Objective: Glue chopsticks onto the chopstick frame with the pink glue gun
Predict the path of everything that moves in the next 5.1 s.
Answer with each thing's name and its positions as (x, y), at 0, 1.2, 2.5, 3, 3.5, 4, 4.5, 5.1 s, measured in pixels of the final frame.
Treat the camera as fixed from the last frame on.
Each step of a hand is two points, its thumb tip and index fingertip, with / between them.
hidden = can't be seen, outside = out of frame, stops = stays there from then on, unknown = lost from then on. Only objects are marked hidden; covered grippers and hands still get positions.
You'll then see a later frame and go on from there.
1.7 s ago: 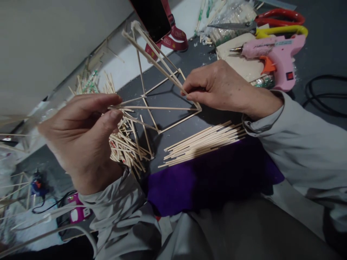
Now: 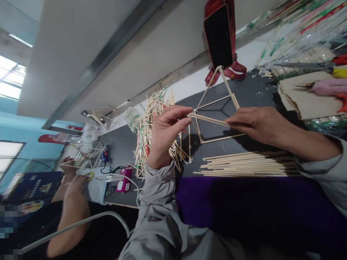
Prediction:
left hand: (193, 119)/(192, 111) (188, 119)/(185, 110) (187, 121)/(184, 113) (189, 120)/(184, 113) (191, 118)/(187, 110) stops
right hand: (234, 124)/(225, 126) (231, 123)/(224, 129) (230, 125)/(220, 129) (231, 124)/(223, 129) (257, 117)/(250, 121) (254, 124)/(249, 129) stops

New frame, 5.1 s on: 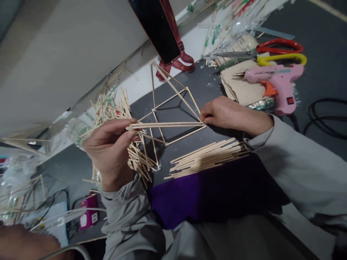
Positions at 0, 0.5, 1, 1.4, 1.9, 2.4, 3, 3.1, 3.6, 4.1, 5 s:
wooden chopstick: (168, 124) (169, 124) (169, 125) (168, 125) (167, 132) (168, 134) (163, 132) (162, 131) (160, 126) (125, 122) (169, 135)
pink glue gun: (277, 79) (277, 79) (277, 79) (277, 79) (277, 79) (277, 79) (277, 79) (277, 79) (277, 79) (277, 79) (280, 72)
left hand: (139, 129)/(130, 122) (138, 131)/(130, 124) (138, 132)/(129, 124) (137, 131)/(127, 124) (132, 135)/(124, 127) (131, 136)/(124, 129) (134, 135)/(125, 126) (133, 134)/(128, 125) (135, 134)/(127, 123) unknown
right hand: (207, 118)/(205, 125) (206, 121)/(207, 126) (205, 122)/(205, 125) (202, 125)/(205, 127) (201, 132)/(204, 134) (201, 135)/(205, 138) (193, 131)/(193, 135) (192, 134)/(192, 134) (193, 129)/(196, 133) (184, 133)/(183, 136) (282, 88)/(285, 91)

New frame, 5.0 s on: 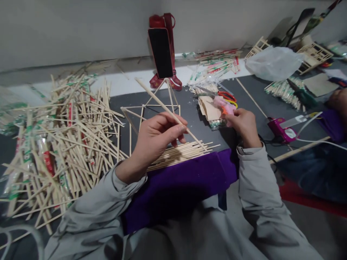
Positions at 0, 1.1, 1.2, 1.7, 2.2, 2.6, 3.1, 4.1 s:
wooden chopstick: (171, 114) (89, 84) (90, 83) (74, 79) (68, 79) (71, 80) (68, 78) (60, 76)
pink glue gun: (227, 108) (202, 94) (200, 96) (201, 99) (200, 102) (201, 103) (201, 103) (204, 91)
left hand: (188, 126)/(185, 126) (91, 75)/(96, 82) (95, 74)/(98, 81) (90, 72)/(93, 80) (92, 75)/(94, 84) (93, 76)/(97, 84) (96, 77)/(94, 85) (91, 75)/(95, 85)
right hand: (227, 117)/(229, 119) (202, 107)/(197, 106) (201, 108)/(196, 110) (201, 113)/(198, 116) (199, 116)/(196, 118) (199, 117)/(198, 118) (199, 117)/(199, 121) (204, 119)/(198, 105)

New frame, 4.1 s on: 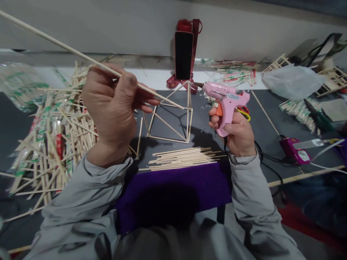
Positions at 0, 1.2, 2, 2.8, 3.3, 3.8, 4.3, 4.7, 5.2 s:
wooden chopstick: (100, 65) (104, 69) (107, 71) stops
pink glue gun: (227, 99) (224, 113) stops
right hand: (221, 127)/(216, 112) (218, 127)/(215, 129) (220, 129)/(216, 132) (220, 128)/(216, 132) (221, 129)/(216, 131) (221, 129)/(215, 131) (222, 128)/(215, 130) (221, 129)/(215, 132) (222, 128)/(218, 131)

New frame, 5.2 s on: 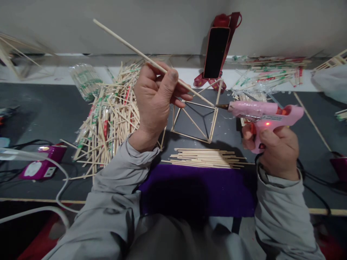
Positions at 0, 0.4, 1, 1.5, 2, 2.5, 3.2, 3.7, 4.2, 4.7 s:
wooden chopstick: (155, 64) (156, 65) (155, 64) (158, 66) (169, 67) (166, 67) (172, 74) (174, 74) (169, 70) (200, 85)
pink glue gun: (265, 115) (265, 115) (264, 116) (291, 108) (284, 116) (269, 121) (264, 124) stops
left hand: (176, 66)/(170, 74) (176, 66)/(169, 74) (176, 67)/(170, 75) (175, 63)/(170, 73) (195, 79)/(186, 83) (195, 81)/(185, 83) (196, 81)/(187, 84) (200, 87)/(192, 89) (197, 86)/(188, 86) (223, 106)/(217, 105)
right hand: (258, 130)/(251, 133) (256, 132)/(252, 134) (256, 132)/(255, 140) (280, 120)/(269, 120) (278, 119)/(278, 120) (271, 121)/(276, 119) (252, 128)/(251, 129) (236, 107)/(237, 111) unknown

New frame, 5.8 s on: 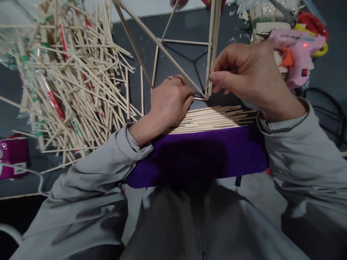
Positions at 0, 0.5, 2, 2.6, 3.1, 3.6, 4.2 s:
wooden chopstick: (213, 36) (210, 42) (204, 47) (202, 47) (201, 47) (205, 47) (195, 42)
left hand: (195, 98)/(195, 101) (200, 97)/(197, 97) (199, 98)/(198, 98) (200, 98)/(197, 99) (198, 98)/(196, 99) (198, 98)/(197, 98) (196, 98)/(195, 88)
right hand: (211, 78)/(213, 82) (209, 82)/(212, 85) (207, 82)/(210, 86) (207, 83)/(209, 84) (205, 82)/(208, 86) (207, 83)/(210, 86) (203, 83)/(205, 85)

